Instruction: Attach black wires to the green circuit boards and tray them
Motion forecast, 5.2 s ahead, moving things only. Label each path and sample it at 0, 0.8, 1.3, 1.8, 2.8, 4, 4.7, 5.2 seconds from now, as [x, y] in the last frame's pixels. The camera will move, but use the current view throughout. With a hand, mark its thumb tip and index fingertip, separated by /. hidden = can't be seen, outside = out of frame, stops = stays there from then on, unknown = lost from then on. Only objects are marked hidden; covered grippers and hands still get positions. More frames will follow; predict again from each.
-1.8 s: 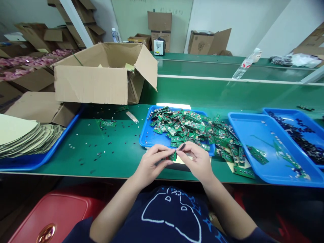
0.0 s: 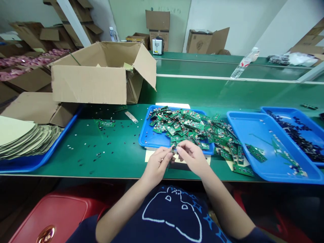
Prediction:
short black strip: [176, 148] [195, 156] [204, 159] [212, 159] [204, 159] [204, 159] hidden hidden
long black strip: hidden [166, 162] [166, 162] [166, 162] [171, 164] hidden [187, 172] [183, 170]
green circuit board: hidden hidden hidden hidden hidden hidden [155, 127] [168, 147]
left hand: [172, 154]/[179, 156] [184, 167]/[188, 161] [197, 166]/[201, 157] [198, 166]/[199, 160] [158, 165]/[155, 154] [155, 164]/[160, 159] [153, 133]/[154, 136] [163, 154]/[167, 148]

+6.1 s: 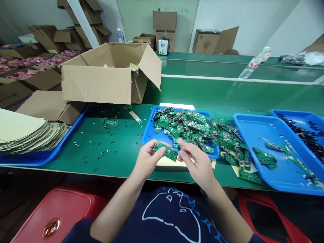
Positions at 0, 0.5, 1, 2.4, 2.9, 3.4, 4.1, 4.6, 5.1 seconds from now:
long black strip: [188, 154] [183, 154] [182, 156] [184, 157] [192, 178] [195, 178] [179, 150] [178, 154] [188, 154]
green circuit board: [167, 151] [173, 161] [174, 157] [167, 145] [171, 151] [172, 151] [174, 151] [173, 157] [173, 159]
left hand: [167, 148]/[164, 151] [179, 156]/[183, 155] [177, 152]/[177, 159] [167, 152]/[178, 146] [170, 155]/[177, 147] [172, 155]/[176, 147] [174, 156]/[178, 145] [174, 157]/[177, 166] [178, 162]/[182, 156]
right hand: [182, 154]/[177, 142] [181, 155]/[174, 140] [180, 154]/[176, 139] [202, 145]/[193, 138] [178, 156]/[176, 166] [178, 156]/[175, 152] [179, 153]/[179, 150] [186, 152]/[181, 153] [192, 155]/[188, 142]

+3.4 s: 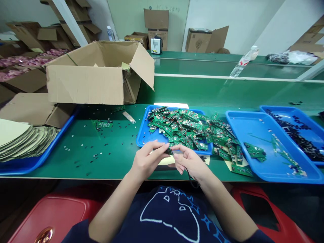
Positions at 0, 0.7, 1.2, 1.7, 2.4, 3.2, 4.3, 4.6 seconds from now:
long black strip: [189, 176] [173, 149] [172, 153] [182, 152] [200, 177] [202, 178] [202, 171] [248, 167]
green circuit board: [166, 151] [168, 150] [168, 156] [168, 158] [168, 155] [170, 157] [178, 158] [227, 150]
left hand: [166, 155]/[170, 147] [168, 156]/[172, 145] [168, 156]/[171, 165] [172, 161]/[176, 155] [162, 158]/[172, 155] [166, 160]/[173, 155] [179, 165]/[186, 153] [178, 173]/[181, 159]
right hand: [172, 155]/[169, 151] [174, 152]/[173, 149] [180, 150]/[175, 153] [185, 154]/[181, 141] [176, 159]/[175, 168] [177, 160]/[177, 171] [182, 158]/[188, 154] [228, 150]/[236, 148]

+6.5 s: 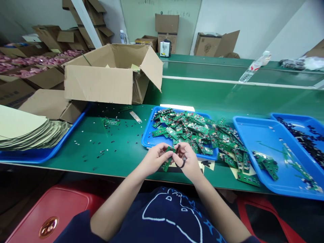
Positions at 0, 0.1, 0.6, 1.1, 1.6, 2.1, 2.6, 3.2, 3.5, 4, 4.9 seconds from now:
long black strip: [182, 164] [175, 155] [175, 160] [182, 173] [186, 159] [175, 156] [173, 153] [175, 155] [179, 151] [197, 173] [184, 164]
green circuit board: [168, 158] [166, 156] [166, 150] [163, 153] [168, 159] [169, 161] [169, 159] [171, 159] [168, 156] [170, 155] [172, 153]
left hand: [173, 152]/[171, 151] [171, 149]/[169, 150] [177, 153]/[174, 152] [175, 155]/[170, 158] [172, 155]/[177, 148] [171, 157]/[173, 161] [171, 152]/[171, 162] [173, 155]/[174, 169] [171, 158]/[178, 146] [165, 157]/[175, 154] [171, 156]/[178, 156]
right hand: [172, 153]/[176, 148] [175, 153]/[175, 148] [179, 156]/[172, 148] [179, 153]/[176, 148] [187, 150]/[185, 152] [175, 156]/[172, 158] [174, 154]/[173, 154] [180, 152]/[173, 153] [194, 154]/[194, 139] [176, 160]/[177, 167] [172, 155]/[177, 153]

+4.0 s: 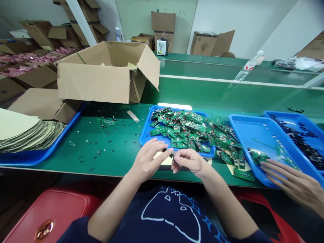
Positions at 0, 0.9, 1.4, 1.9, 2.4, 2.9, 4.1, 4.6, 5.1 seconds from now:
long black strip: [195, 170] [182, 162] [174, 152] [174, 156] [194, 171] [192, 170] [183, 159] [267, 156] [261, 142]
green circuit board: [168, 154] [170, 152] [167, 154] [170, 158] [172, 155] [171, 155] [180, 159] [250, 155] hidden
left hand: [163, 156]/[174, 153] [169, 154]/[176, 155] [168, 150]/[169, 161] [170, 158]/[176, 162] [166, 162]/[176, 159] [169, 158]/[175, 151] [181, 164]/[187, 158] [156, 137]/[156, 130] [156, 138]/[156, 136]
right hand: [174, 158]/[175, 166] [171, 154]/[175, 152] [177, 153]/[172, 151] [182, 156]/[173, 153] [180, 154]/[177, 165] [176, 158]/[176, 169] [182, 157]/[182, 154] [253, 151]/[260, 154] [255, 144]/[249, 147]

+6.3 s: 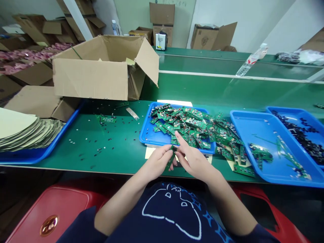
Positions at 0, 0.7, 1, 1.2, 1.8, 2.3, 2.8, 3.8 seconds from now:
long black strip: [180, 153] [180, 149] [177, 151] [181, 150] [186, 161] [186, 162] [186, 155] [185, 165]
green circuit board: [172, 156] [171, 156] [173, 155] [169, 151] [171, 151] [171, 151] [173, 149] [174, 152]
left hand: [175, 152]/[178, 158] [174, 147]/[175, 161] [174, 152]/[174, 165] [173, 155]/[178, 144] [173, 155]/[176, 147] [177, 158]/[176, 147] [176, 155]/[175, 144] [178, 159]/[176, 148]
right hand: [177, 154]/[174, 132] [181, 150]/[179, 152] [183, 152]/[176, 150] [196, 141]/[201, 126] [179, 155]/[181, 162] [178, 154]/[181, 161] [182, 144]/[178, 158] [177, 160]/[181, 167]

